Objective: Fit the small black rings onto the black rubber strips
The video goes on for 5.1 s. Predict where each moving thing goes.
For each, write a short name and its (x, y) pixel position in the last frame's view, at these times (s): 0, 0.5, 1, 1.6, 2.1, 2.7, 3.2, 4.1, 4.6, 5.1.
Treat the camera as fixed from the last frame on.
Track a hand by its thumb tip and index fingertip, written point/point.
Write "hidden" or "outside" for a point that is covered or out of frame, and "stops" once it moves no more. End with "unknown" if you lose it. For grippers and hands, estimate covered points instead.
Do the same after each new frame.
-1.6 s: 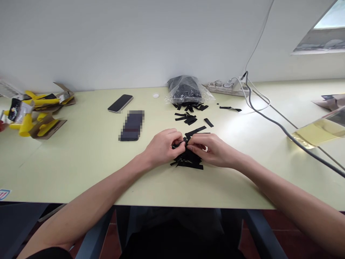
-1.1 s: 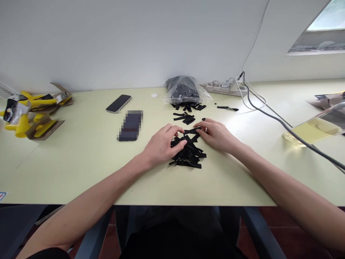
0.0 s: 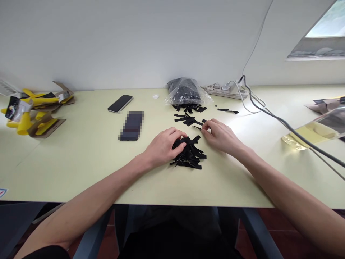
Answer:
black rubber strip: (202, 124) (202, 124) (202, 124) (202, 124) (202, 124) (202, 124) (204, 125) (186, 137) (186, 144) (188, 143)
black rubber strip: (201, 129) (186, 139) (186, 136) (186, 140) (185, 143) (187, 143) hidden hidden hidden hidden
left hand: (184, 144)/(188, 138) (187, 136)/(188, 131) (184, 136)/(183, 137) (185, 141)/(187, 146) (183, 142)/(182, 151) (185, 144)/(182, 147) (186, 143)/(186, 130) (186, 143)/(185, 146) (182, 145)/(182, 152) (183, 143)/(183, 135)
right hand: (204, 129)/(204, 132) (188, 144)/(189, 143) (187, 140)/(189, 146) (189, 142)/(188, 147) (189, 144)/(187, 149) (190, 144)/(189, 148) (210, 124)/(212, 126) (190, 143)/(190, 145) (189, 146)/(187, 150) (191, 143)/(190, 147)

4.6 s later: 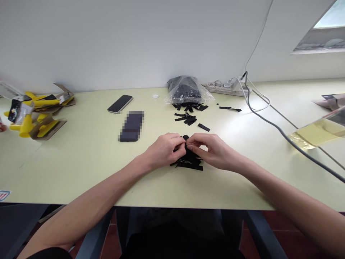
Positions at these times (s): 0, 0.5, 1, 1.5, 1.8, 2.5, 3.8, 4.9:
black rubber strip: hidden hidden hidden hidden (194, 121) (187, 128) (187, 138) (188, 140)
left hand: (183, 146)/(182, 152) (183, 143)/(183, 135) (183, 146)/(175, 150) (184, 145)/(176, 148) (188, 144)/(188, 136) (186, 143)/(188, 130) (185, 140)/(182, 142) (185, 144)/(186, 142)
right hand: (189, 146)/(188, 151) (191, 144)/(191, 147) (189, 145)/(193, 150) (189, 143)/(191, 147) (194, 130)/(191, 121) (193, 130)/(186, 128) (191, 140)/(189, 145) (191, 144)/(190, 148)

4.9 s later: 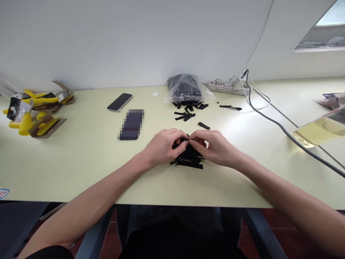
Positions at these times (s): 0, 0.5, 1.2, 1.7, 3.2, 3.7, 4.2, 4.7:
black rubber strip: hidden hidden (188, 119) (197, 121) (187, 131) (187, 137) (185, 142) (186, 140)
left hand: (186, 143)/(187, 141) (185, 139)/(184, 133) (187, 142)/(187, 136) (185, 140)/(185, 136) (181, 131)/(179, 130) (186, 141)/(186, 142) (183, 142)/(182, 150) (183, 142)/(176, 144)
right hand: (191, 142)/(190, 147) (191, 136)/(189, 138) (189, 131)/(184, 121) (201, 123)/(193, 117) (190, 135)/(191, 147) (189, 139)/(196, 151) (189, 145)/(197, 152) (191, 140)/(199, 148)

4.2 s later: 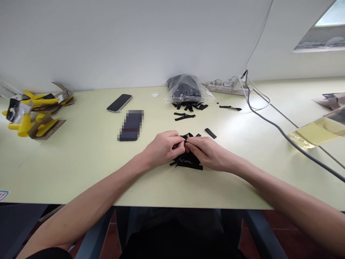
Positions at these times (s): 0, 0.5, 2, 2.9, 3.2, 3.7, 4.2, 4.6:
black rubber strip: (185, 117) (185, 117) (178, 125) (184, 137) (186, 137) (186, 139) (186, 136) (187, 136)
left hand: (183, 143)/(182, 151) (182, 143)/(175, 145) (174, 127)/(174, 125) (184, 138)/(182, 138) (185, 137)/(185, 139) (183, 141)/(186, 143) (182, 137)/(185, 141) (184, 140)/(185, 133)
right hand: (189, 146)/(197, 153) (191, 141)/(199, 150) (187, 133)/(205, 141) (189, 140)/(191, 147) (189, 139)/(188, 144) (188, 141)/(188, 146) (191, 138)/(191, 143) (191, 139)/(191, 143)

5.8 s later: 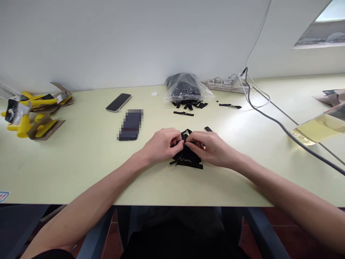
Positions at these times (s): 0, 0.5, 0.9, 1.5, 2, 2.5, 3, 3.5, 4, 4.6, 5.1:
black rubber strip: (184, 114) (184, 114) (183, 112) (181, 128) (182, 127) (185, 131) (182, 135) (183, 131) (185, 135) stops
left hand: (181, 143)/(177, 146) (184, 137)/(183, 136) (182, 136)/(182, 137) (183, 137)/(183, 138) (181, 134)/(181, 134) (181, 136)/(184, 136) (181, 137)/(183, 145) (181, 136)/(183, 142) (185, 142)/(175, 147) (181, 140)/(176, 144) (177, 139)/(172, 142)
right hand: (188, 144)/(188, 148) (194, 128)/(191, 129) (186, 115)/(185, 112) (184, 132)/(183, 140) (181, 136)/(181, 139) (185, 137)/(191, 146) (185, 137)/(192, 147) (189, 134)/(196, 143) (191, 136)/(197, 144) (188, 140)/(196, 147) (188, 138)/(199, 145)

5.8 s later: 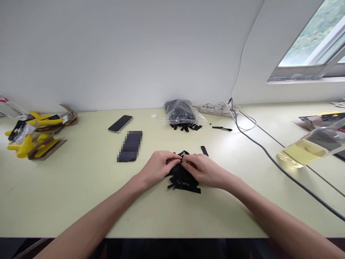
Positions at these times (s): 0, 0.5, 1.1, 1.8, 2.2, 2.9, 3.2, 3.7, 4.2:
pile of black rubber strips: (184, 177) (184, 177) (188, 171) (180, 159) (178, 146) (175, 143) stops
black rubber strip: hidden hidden hidden hidden hidden hidden (180, 157) (183, 168) (180, 166)
left hand: (179, 160)/(184, 161) (180, 159)/(180, 150) (199, 199)/(205, 164) (191, 173)/(194, 153) (188, 151)/(188, 139) (173, 157)/(173, 157) (168, 155)/(169, 157) (175, 157)/(176, 159) (167, 156)/(169, 155)
right hand: (183, 163)/(194, 171) (209, 137)/(215, 147) (203, 150)/(203, 151) (203, 150)/(202, 153) (201, 148)/(198, 149) (184, 160)/(179, 158) (185, 157)/(181, 150) (181, 162)/(179, 163) (187, 164)/(183, 168)

